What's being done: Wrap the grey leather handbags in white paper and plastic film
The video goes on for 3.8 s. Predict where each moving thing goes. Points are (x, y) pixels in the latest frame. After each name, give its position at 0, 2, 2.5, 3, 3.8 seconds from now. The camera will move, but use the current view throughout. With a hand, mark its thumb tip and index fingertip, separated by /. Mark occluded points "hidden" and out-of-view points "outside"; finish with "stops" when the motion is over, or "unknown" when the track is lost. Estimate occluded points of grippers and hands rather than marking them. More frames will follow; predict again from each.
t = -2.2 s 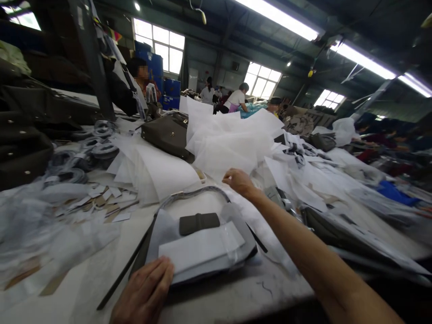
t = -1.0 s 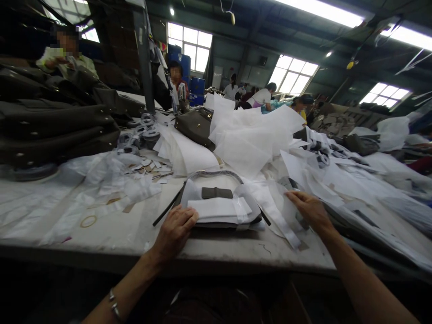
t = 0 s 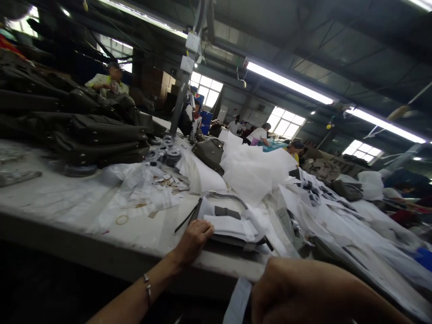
grey leather handbag with white padding: (228, 224) (231, 208) (231, 198) (237, 218) (227, 224)
translucent plastic film strip: (238, 300) (196, 220) (191, 215) (213, 230) (216, 224)
left hand: (205, 233)/(215, 231) (198, 220)/(201, 205) (196, 217)/(195, 201) (205, 226)/(213, 213) (212, 232)/(219, 225)

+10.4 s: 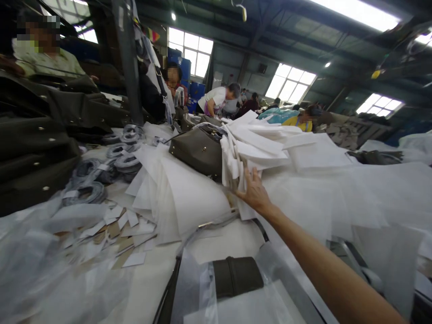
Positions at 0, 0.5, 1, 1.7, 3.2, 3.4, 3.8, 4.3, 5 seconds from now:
grey leather handbag with white padding: (239, 293) (239, 293) (239, 293) (241, 313) outside stops
translucent plastic film strip: (208, 293) (208, 293) outside outside outside outside outside outside outside
bunch of white foam strips: (248, 151) (249, 155) (267, 189) stops
right hand: (238, 191)/(248, 169) (240, 195)/(243, 174) outside outside outside outside outside outside unknown

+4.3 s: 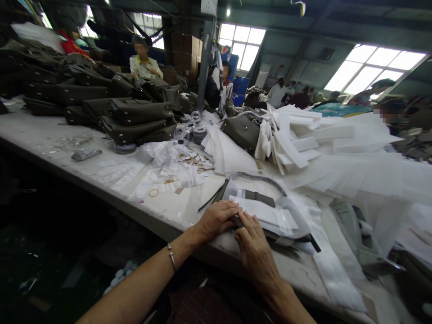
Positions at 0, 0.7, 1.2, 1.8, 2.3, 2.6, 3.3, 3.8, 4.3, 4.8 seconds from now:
left hand: (236, 224)/(242, 211) (236, 219)/(240, 214) (235, 228)/(242, 218) (239, 223)/(236, 219) (230, 219)/(240, 218) (229, 220)/(239, 220) (237, 216)/(236, 221) (235, 213)/(237, 216) (243, 235)/(247, 219) (238, 228)/(245, 217)
right hand: (243, 237)/(236, 239) (242, 247)/(236, 255) (242, 217)/(237, 220) (237, 210)/(238, 216) (237, 254)/(229, 257) (238, 251)/(232, 254) (239, 208)/(237, 213) (238, 207)/(237, 212) (240, 208)/(239, 211) (299, 218)/(297, 220)

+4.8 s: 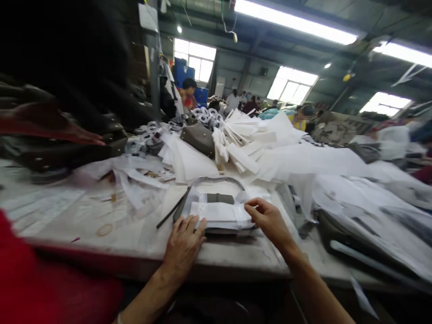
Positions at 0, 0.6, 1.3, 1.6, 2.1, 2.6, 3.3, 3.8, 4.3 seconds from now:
right hand: (247, 208)/(247, 210) (318, 213)/(315, 221) (308, 211)/(310, 215) (313, 212)/(313, 212) (319, 236)/(328, 233) (316, 230)/(321, 235) (243, 220)/(250, 226) (201, 221)/(203, 220) (202, 222)/(204, 219)

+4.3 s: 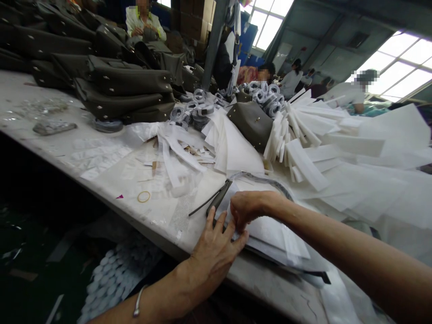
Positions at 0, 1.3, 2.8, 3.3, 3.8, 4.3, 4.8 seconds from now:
small brown hang tag: hidden hidden hidden hidden (204, 137) (245, 223) (249, 247)
left hand: (239, 244)/(246, 231) (243, 252)/(239, 233) (195, 156)/(193, 152) (193, 132)/(191, 131) (219, 115)/(206, 120) (303, 194)/(266, 184) (310, 209)/(273, 197)
right hand: (242, 233)/(242, 227) (258, 223)/(259, 202) unknown

